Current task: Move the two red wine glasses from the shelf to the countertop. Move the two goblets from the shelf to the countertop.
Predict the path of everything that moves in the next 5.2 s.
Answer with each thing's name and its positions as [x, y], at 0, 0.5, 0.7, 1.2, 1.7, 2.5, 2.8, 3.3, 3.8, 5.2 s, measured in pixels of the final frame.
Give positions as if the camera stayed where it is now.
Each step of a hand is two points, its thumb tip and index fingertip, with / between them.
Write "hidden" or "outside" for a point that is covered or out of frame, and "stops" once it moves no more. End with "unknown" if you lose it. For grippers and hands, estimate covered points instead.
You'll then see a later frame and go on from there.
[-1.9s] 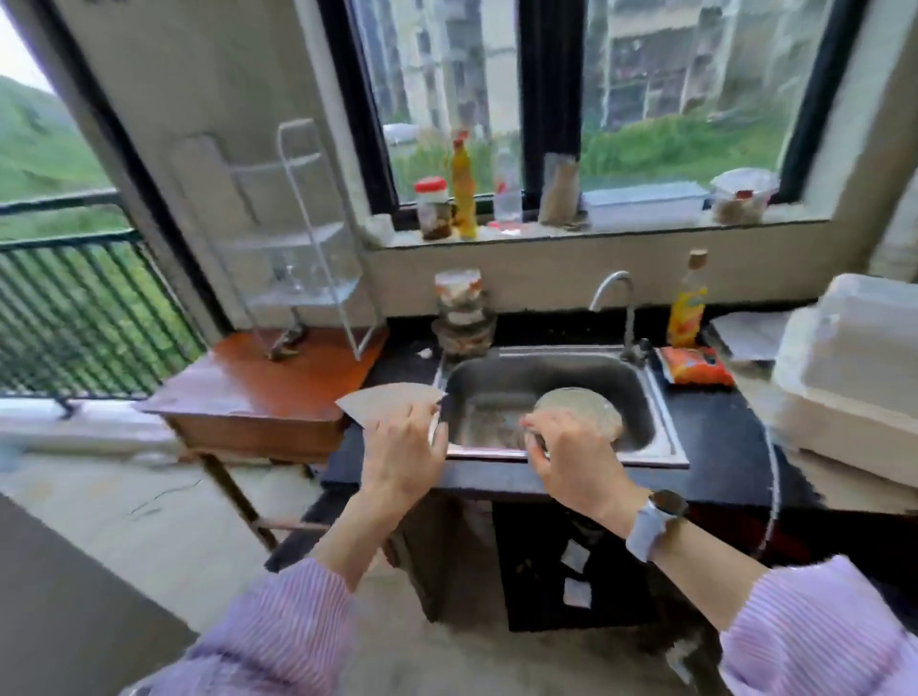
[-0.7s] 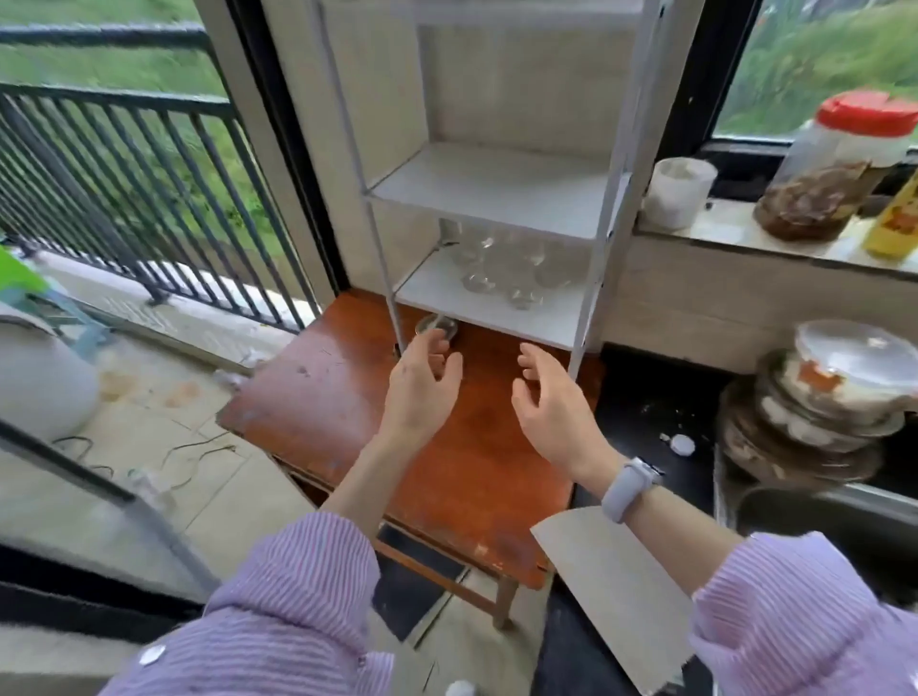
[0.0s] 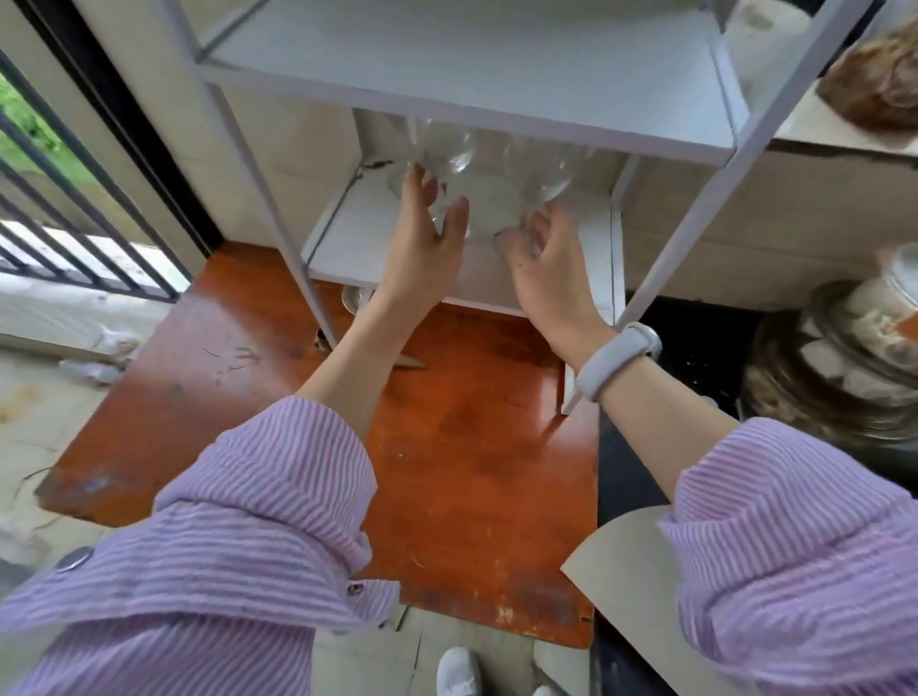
small clear wine glass: [442, 161] [431, 231] [470, 337] outside hidden hidden hidden hidden hidden hidden
small clear wine glass: [536, 181] [559, 254] [601, 370] outside hidden hidden hidden hidden hidden hidden
left hand: [460, 202]/[424, 163] [449, 256]/[437, 226] [489, 357]/[475, 366] outside unknown
right hand: [506, 226]/[520, 188] [516, 277]/[517, 280] [540, 375]/[544, 396] outside unknown

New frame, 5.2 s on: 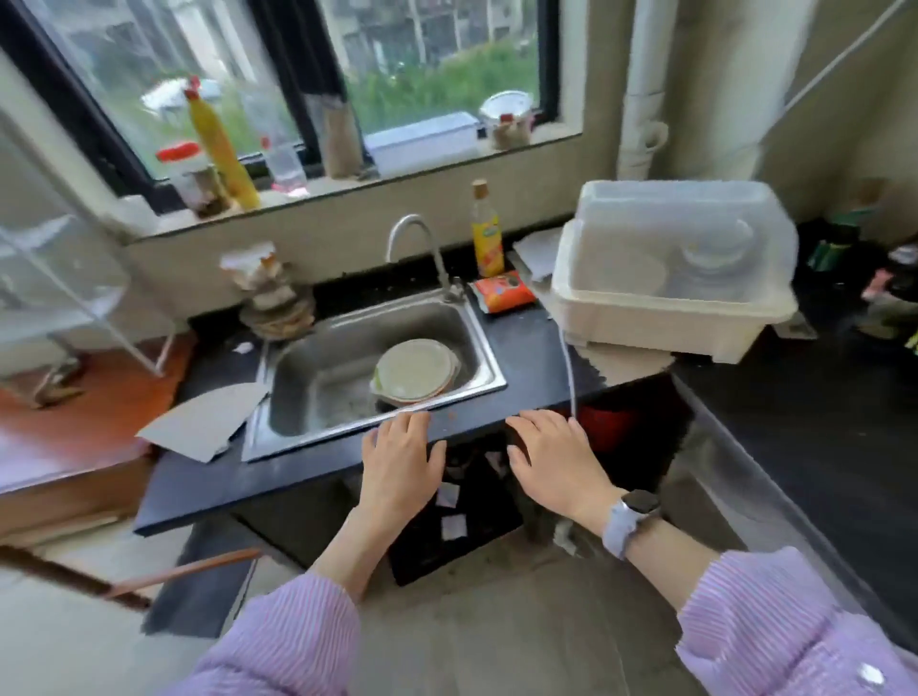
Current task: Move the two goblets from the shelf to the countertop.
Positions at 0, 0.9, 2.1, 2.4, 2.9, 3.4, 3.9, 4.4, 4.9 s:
clear stemmed goblet: hidden outside outside [6, 282] outside outside [168, 375] [462, 548] outside
clear stemmed goblet: hidden hidden [61, 269] [70, 271] [29, 289] [32, 354] [192, 405] [488, 672] outside
left hand: [451, 437]/[438, 409] outside [19, 304]/[2, 295] [34, 289]/[6, 282] [4, 304]/outside [7, 360]/[2, 351] [190, 400]/[197, 382] [471, 605]/[478, 564] outside
right hand: [520, 442]/[519, 410] [16, 369]/[15, 355] [54, 290]/[70, 275] [58, 277]/[84, 265] [19, 298]/[39, 285] [18, 371]/[48, 356] [193, 419]/[201, 402] [464, 636]/[500, 657] outside

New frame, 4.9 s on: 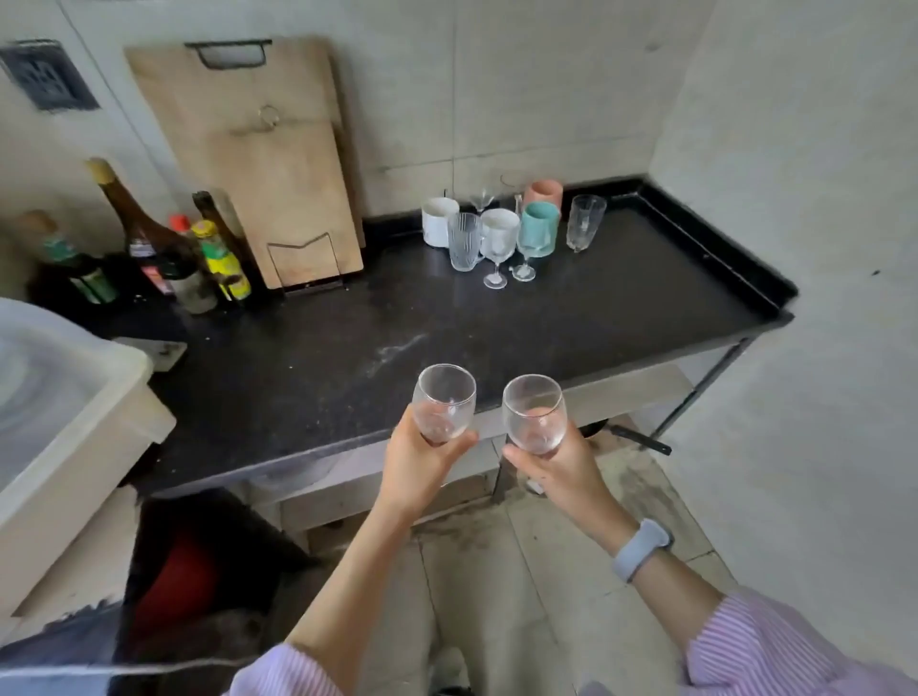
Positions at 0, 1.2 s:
clear stemmed goblet: [443, 410] [577, 243]
clear stemmed goblet: [535, 422] [616, 244]
left hand: [475, 427]/[451, 410] [588, 259]/[574, 248]
right hand: [503, 446]/[524, 431] [598, 257]/[615, 242]

